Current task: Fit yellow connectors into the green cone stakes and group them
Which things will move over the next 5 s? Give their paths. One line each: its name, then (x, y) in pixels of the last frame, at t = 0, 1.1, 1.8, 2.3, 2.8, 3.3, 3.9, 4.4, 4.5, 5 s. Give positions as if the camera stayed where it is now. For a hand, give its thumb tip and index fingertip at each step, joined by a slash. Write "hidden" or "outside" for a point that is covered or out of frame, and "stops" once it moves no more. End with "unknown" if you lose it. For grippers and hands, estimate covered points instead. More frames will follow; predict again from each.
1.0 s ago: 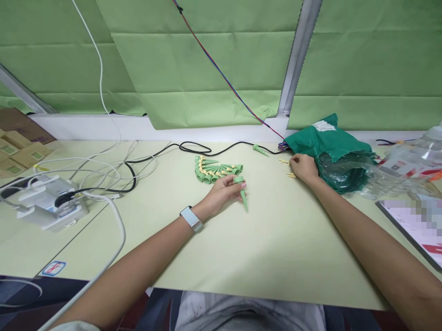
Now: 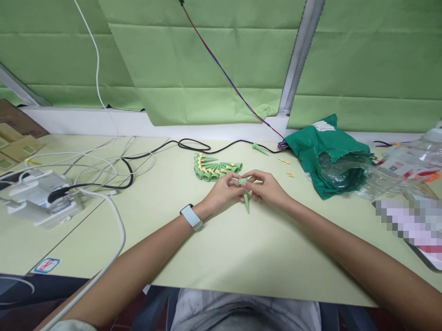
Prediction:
green cone stake: (245, 195) (251, 149) (257, 150) stops
green cone stake with yellow connector: (233, 165) (233, 165) (250, 176) (249, 197) (252, 207) (253, 207) (255, 190) (253, 198) (252, 198) (250, 203)
left hand: (250, 187)/(244, 182) (246, 190)/(246, 190) (246, 190)/(246, 190) (244, 188)/(249, 189) (245, 196)/(249, 202) (245, 198)/(248, 203) (254, 193)/(255, 190) (257, 198)/(259, 183) (258, 197)/(259, 186) (257, 200)/(259, 191)
right hand: (242, 184)/(241, 179) (252, 152)/(249, 150) (256, 180)/(252, 176) (250, 206)/(252, 201) (253, 213)/(249, 208) (255, 213)/(253, 205) (263, 196)/(263, 190) (258, 192)/(259, 194) (258, 192)/(259, 195) (256, 199)/(256, 203)

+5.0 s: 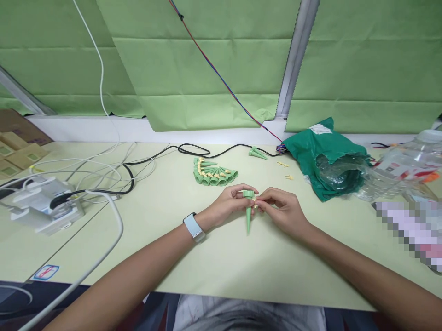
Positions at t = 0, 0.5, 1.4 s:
right hand: (256, 203)/(255, 206) (258, 207)/(255, 212) (255, 207)/(255, 221)

